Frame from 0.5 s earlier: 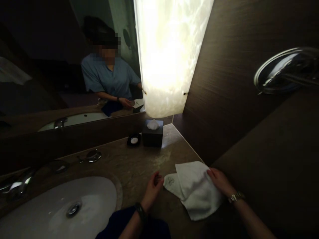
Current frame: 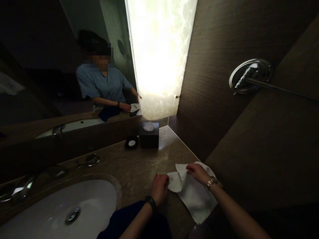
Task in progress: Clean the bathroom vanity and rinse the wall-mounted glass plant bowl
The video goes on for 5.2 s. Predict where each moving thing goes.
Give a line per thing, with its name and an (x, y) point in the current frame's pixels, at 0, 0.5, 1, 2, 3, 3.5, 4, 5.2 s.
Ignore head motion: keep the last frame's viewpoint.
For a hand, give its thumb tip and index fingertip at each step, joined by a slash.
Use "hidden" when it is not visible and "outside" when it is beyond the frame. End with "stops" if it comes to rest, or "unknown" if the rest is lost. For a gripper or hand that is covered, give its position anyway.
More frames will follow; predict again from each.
white hand towel: (195, 190) (185, 158) (164, 189) (173, 191) (173, 182) (172, 179) (172, 167) (167, 150)
left hand: (168, 182)/(170, 182) (163, 135)/(163, 135) (136, 161)/(134, 155) (183, 232)/(187, 220) (173, 177)/(165, 164) (169, 211)/(176, 200) (163, 165)/(162, 164) (165, 148)/(166, 148)
right hand: (188, 172)/(185, 170) (201, 127)/(201, 127) (176, 237)/(173, 238) (167, 171)/(164, 164) (176, 163)/(174, 165) (181, 177)/(175, 178) (182, 174)/(182, 168) (170, 149)/(169, 151)

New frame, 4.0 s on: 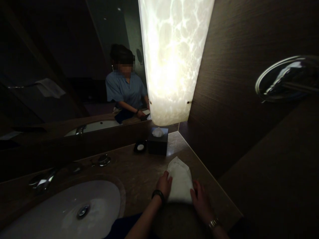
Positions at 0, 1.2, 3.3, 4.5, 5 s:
blue cleaning cloth: (125, 227) (125, 227) (125, 227) (125, 227) (144, 150)
white hand towel: (179, 182) (175, 159) (204, 179) stops
black soap dish with white soap: (140, 147) (140, 147) (139, 148) (117, 168) (106, 184)
left hand: (170, 176)/(170, 174) (174, 156)/(175, 157) (143, 143)/(140, 141) (112, 171)/(109, 169) unknown
right hand: (191, 190)/(192, 183) (179, 158)/(178, 160) (140, 191)/(136, 185) (143, 192)/(136, 177) (140, 148)/(144, 144)

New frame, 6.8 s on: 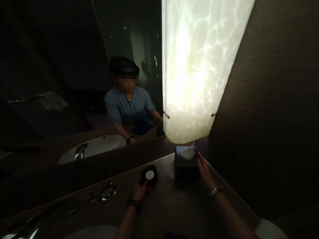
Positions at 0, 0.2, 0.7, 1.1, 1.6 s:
white hand towel: (270, 230) (270, 230) (270, 230) outside (197, 168)
black soap dish with white soap: (150, 176) (150, 172) (152, 171) stops
black tissue box: (181, 166) (177, 165) (173, 165) stops
left hand: (147, 180)/(143, 176) (147, 177)/(144, 172) (147, 175)/(142, 170) (158, 224)/(150, 212) (196, 232)/(197, 217)

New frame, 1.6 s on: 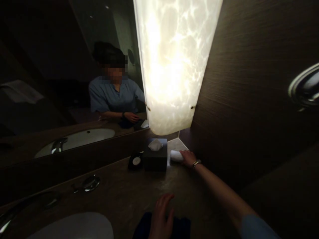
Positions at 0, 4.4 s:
blue cleaning cloth: (162, 228) outside
white hand towel: (178, 156) (184, 167)
right hand: (184, 163)/(180, 152) outside

